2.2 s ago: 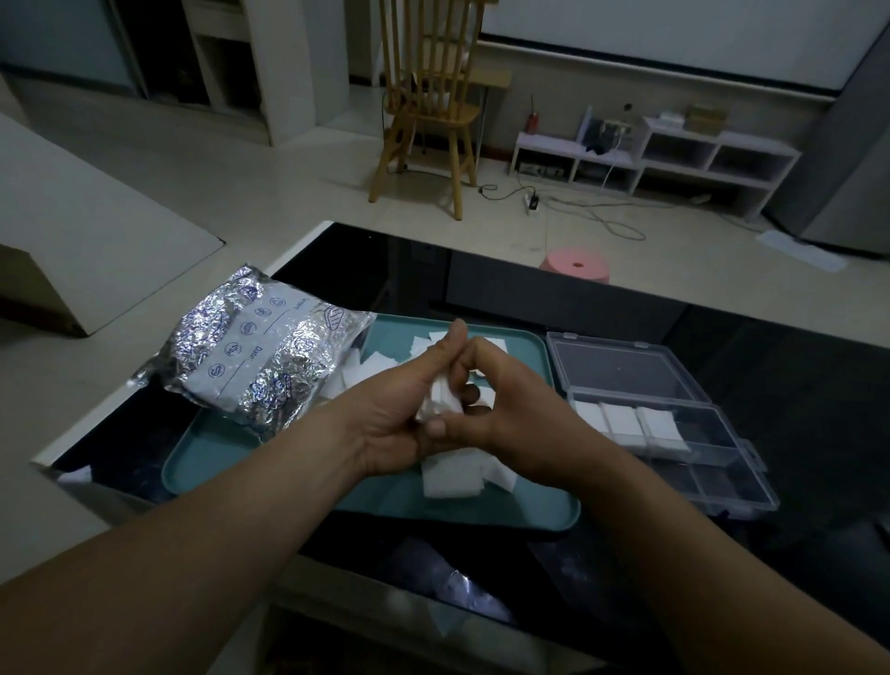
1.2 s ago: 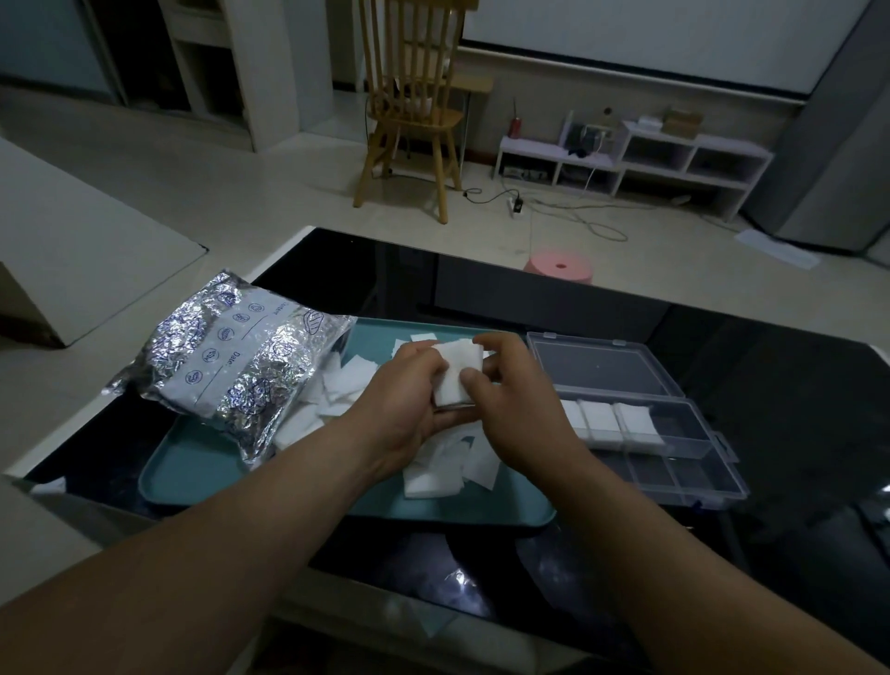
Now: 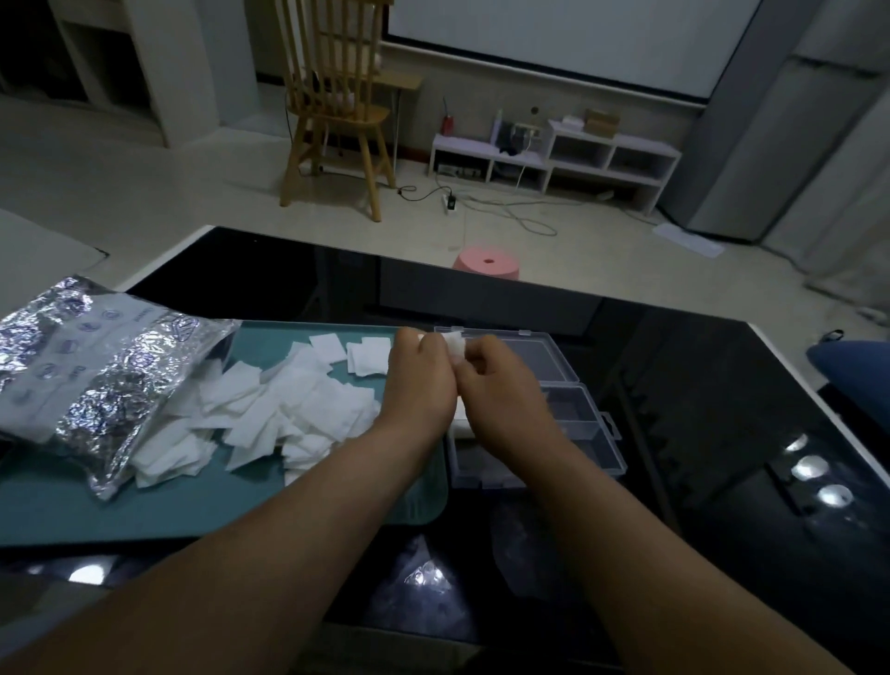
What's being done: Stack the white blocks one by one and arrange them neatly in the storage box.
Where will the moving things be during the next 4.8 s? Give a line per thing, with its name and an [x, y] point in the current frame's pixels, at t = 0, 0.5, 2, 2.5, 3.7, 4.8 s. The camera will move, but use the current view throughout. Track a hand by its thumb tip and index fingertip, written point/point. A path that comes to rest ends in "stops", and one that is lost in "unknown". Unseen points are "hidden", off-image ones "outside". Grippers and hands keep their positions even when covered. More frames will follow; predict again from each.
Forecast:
stack of white square pads: [453, 347] [570, 381] [558, 414] stops
stack of white square pads: hidden hidden hidden [319, 399] [333, 373] [348, 373]
left hand: [430, 342]/[442, 342] [538, 430]/[546, 414] [296, 378]/[300, 354] [300, 422]/[303, 371] [299, 333]/[294, 342] [330, 383]/[318, 382]
right hand: [452, 351]/[452, 364] [579, 377]/[589, 376] [354, 385]/[361, 373] [330, 413]/[346, 377] [350, 366]/[334, 373] [365, 353]/[346, 355]

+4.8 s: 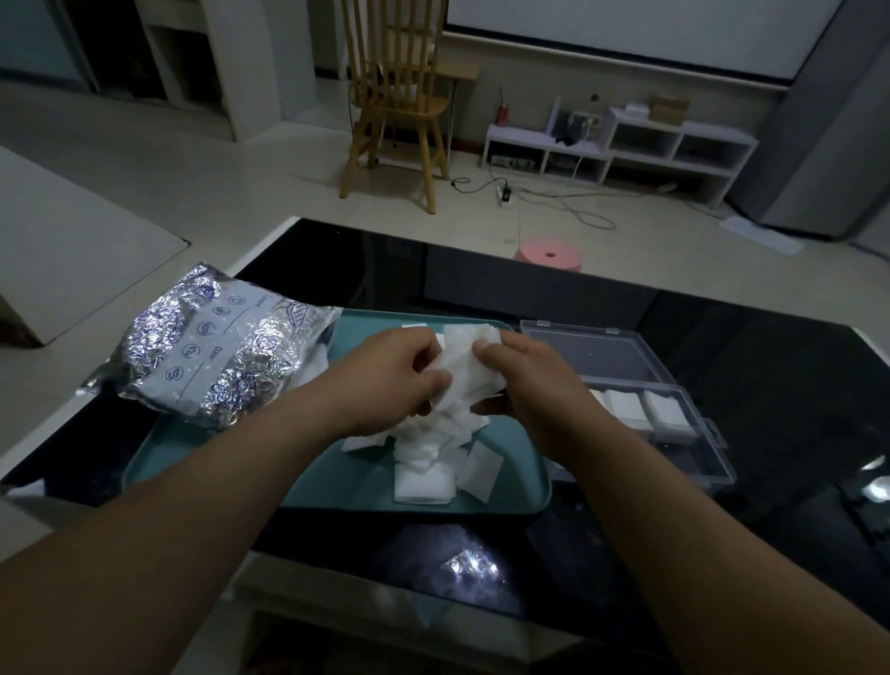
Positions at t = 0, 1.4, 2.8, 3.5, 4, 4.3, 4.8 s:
stack of white square pads: [464, 365] [472, 377] [434, 336] [427, 372] [360, 358] [378, 371] [396, 383]
single white square pad: hidden hidden hidden hidden [453, 400] [460, 404] [473, 374]
left hand: [449, 373]/[436, 371] [461, 376]/[461, 376] [463, 327]/[455, 304] [454, 321]/[477, 335] [382, 312]/[381, 317] [404, 337]/[403, 343] [419, 354]/[422, 351]
right hand: [481, 346]/[462, 346] [484, 362]/[462, 362] [435, 361]/[451, 344] [412, 401]/[445, 367] [457, 409]/[465, 388] [458, 409]/[467, 414] [497, 376]/[498, 389]

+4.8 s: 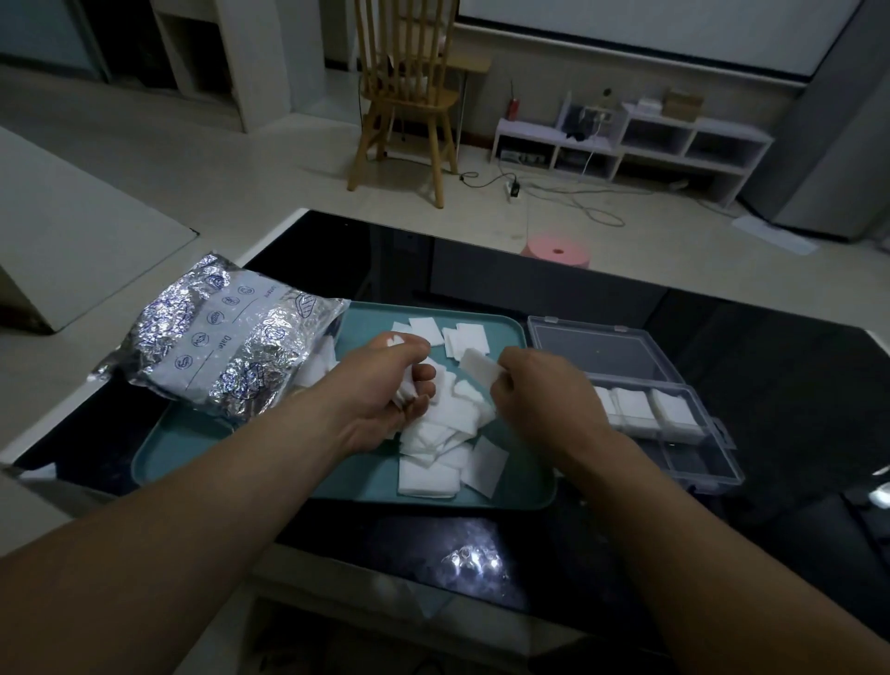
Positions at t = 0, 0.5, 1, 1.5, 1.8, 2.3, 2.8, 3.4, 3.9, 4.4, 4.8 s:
stack of white square pads: [403, 376] [432, 375] [441, 374] [451, 379] [442, 381] [375, 363] [362, 358] [468, 384] [533, 401] [578, 405] [596, 387]
single white square pad: [480, 369] [440, 372] hidden hidden hidden hidden hidden hidden hidden hidden hidden
left hand: [427, 348]/[430, 344] [462, 340]/[467, 344] [460, 318]/[497, 351] [449, 312]/[504, 358] [459, 322]/[481, 345] [392, 338]/[397, 331] [375, 332]/[381, 329] [482, 324]/[506, 349] [536, 331]/[582, 374] [557, 399]/[577, 376] [587, 383]/[592, 357]
right hand: [504, 371]/[506, 384] [447, 370]/[455, 379] [437, 400]/[467, 374] [438, 416]/[469, 383] [456, 372]/[467, 364] [456, 420]/[464, 374] [424, 381]/[431, 372] [458, 405]/[480, 386] [507, 443]/[545, 400] [598, 385]/[608, 397] [596, 390]/[611, 387]

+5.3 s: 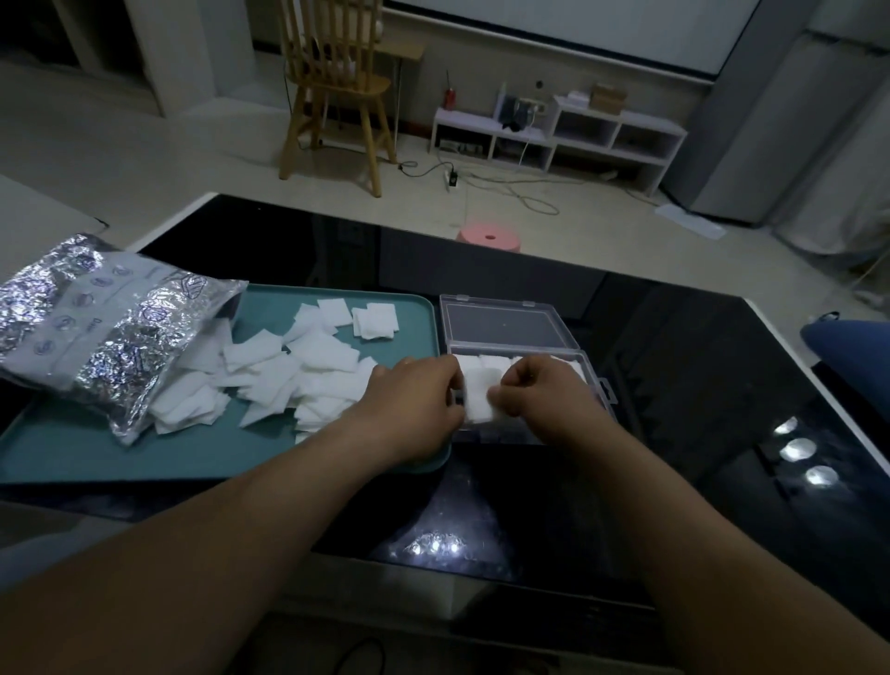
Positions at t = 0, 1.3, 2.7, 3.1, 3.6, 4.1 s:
stack of white square pads: [481, 395] [457, 395] stops
stack of white square pads: hidden [298, 389] [289, 359] [274, 339] [243, 350] [249, 364]
left hand: [461, 402]/[459, 387] [282, 420]/[293, 366] [314, 298]/[330, 316] [283, 283]/[311, 312] [255, 313]/[253, 315] [263, 324]/[260, 321]
right hand: [493, 394]/[503, 394] [323, 427]/[322, 373] [300, 332]/[287, 337] [271, 346]/[271, 348] [310, 355]/[335, 339] [323, 356]/[336, 331]

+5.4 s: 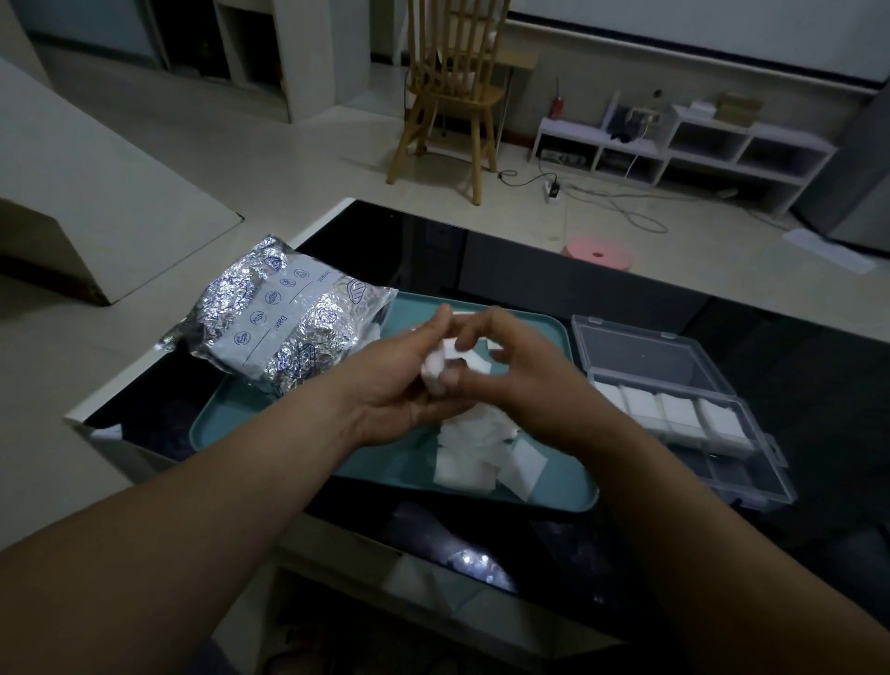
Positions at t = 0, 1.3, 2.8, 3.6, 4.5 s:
stack of white square pads: [444, 367] [474, 362] [460, 364] [415, 361] [430, 372]
left hand: [453, 307]/[477, 331] [477, 356]/[474, 336] [474, 322]/[506, 333] [418, 345]/[427, 319] [442, 356]/[451, 321]
right hand: [443, 372]/[462, 356] [488, 350]/[487, 365] [438, 394]/[468, 362] [483, 446]/[453, 403] [500, 393]/[492, 407]

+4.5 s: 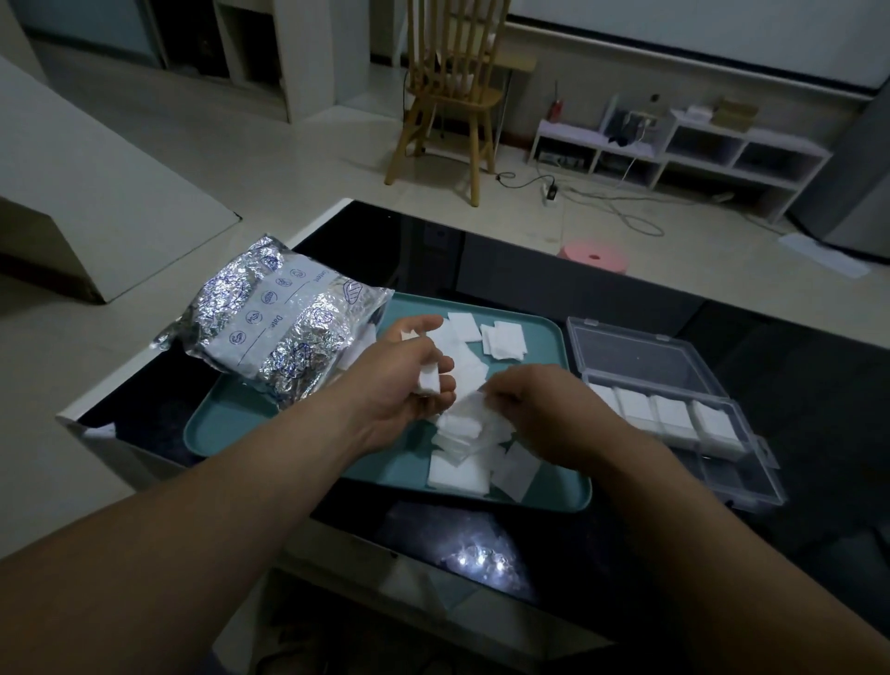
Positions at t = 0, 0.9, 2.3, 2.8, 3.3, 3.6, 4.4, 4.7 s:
stack of white square pads: [426, 373] [541, 394] [602, 433] [641, 420] [687, 439] [666, 451] [663, 459] [663, 463]
left hand: [437, 357]/[447, 322] [560, 342]/[579, 363] [614, 355]/[645, 403] [613, 406]/[635, 381] [632, 458]/[635, 447] [635, 469]/[625, 452] [563, 407]/[572, 397] [478, 422]/[446, 411]
right hand: [495, 394]/[487, 408] [529, 425]/[560, 390] [564, 459]/[601, 420] [639, 414]/[651, 412] [680, 442]/[698, 446] [668, 454]/[681, 454] [591, 387]/[588, 396] [504, 432]/[489, 403]

